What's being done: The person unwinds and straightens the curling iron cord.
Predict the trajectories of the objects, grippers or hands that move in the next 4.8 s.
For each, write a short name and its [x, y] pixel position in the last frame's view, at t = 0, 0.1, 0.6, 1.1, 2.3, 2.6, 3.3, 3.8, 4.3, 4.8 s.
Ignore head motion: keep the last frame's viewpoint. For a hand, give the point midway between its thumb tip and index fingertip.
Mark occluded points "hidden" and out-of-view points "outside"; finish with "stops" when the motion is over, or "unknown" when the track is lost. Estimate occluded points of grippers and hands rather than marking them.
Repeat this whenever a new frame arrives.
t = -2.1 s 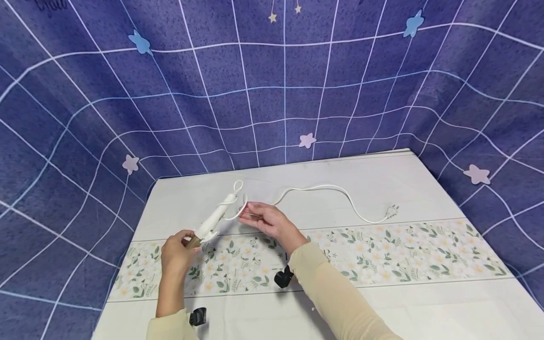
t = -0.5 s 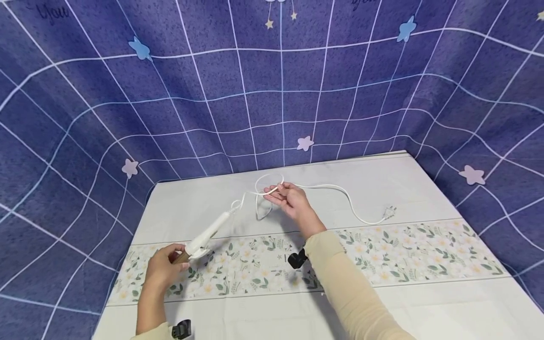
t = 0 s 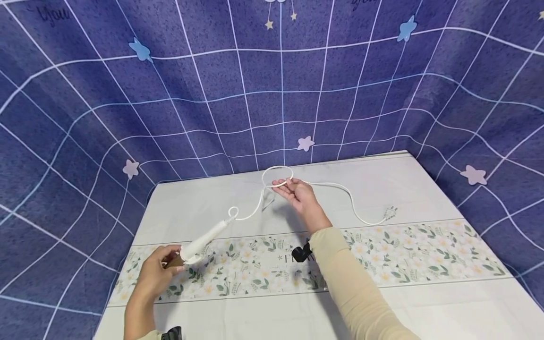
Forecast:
white and gold curling iron: [192, 249] [191, 252] [188, 260] [175, 263] [161, 253] [155, 253] [154, 254] [157, 255] stops
white power cord with plug: [287, 181] [289, 180] [292, 178] [299, 176] [286, 190] [274, 196] stops
left hand: [176, 259] [175, 261] [173, 267] [159, 274] [146, 265] [141, 266] [140, 272] [144, 274] stops
right hand: [280, 179] [281, 177] [287, 176] [292, 173] [275, 196] [280, 197] [292, 197] [301, 197] [305, 199] [307, 200]

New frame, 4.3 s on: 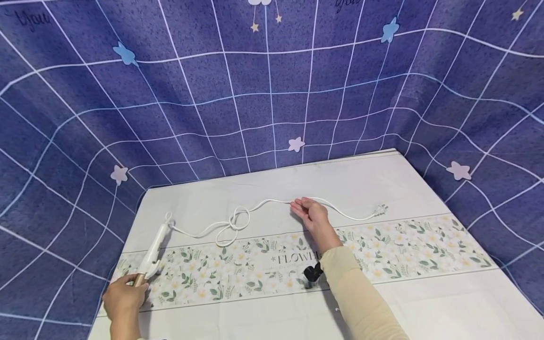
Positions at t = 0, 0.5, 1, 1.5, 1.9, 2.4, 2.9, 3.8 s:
white power cord with plug: [264, 201] [265, 201] [265, 201] [265, 201] [266, 200] [275, 194] [280, 191] hidden
right hand: [297, 199] [299, 200] [300, 201] [297, 199] [305, 193] [323, 185] [346, 184] unknown

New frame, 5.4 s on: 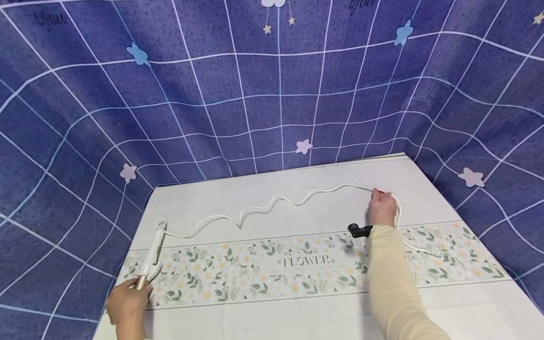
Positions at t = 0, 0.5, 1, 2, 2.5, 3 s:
left hand: [137, 284] [137, 284] [137, 283] [192, 211] [251, 203] [260, 202]

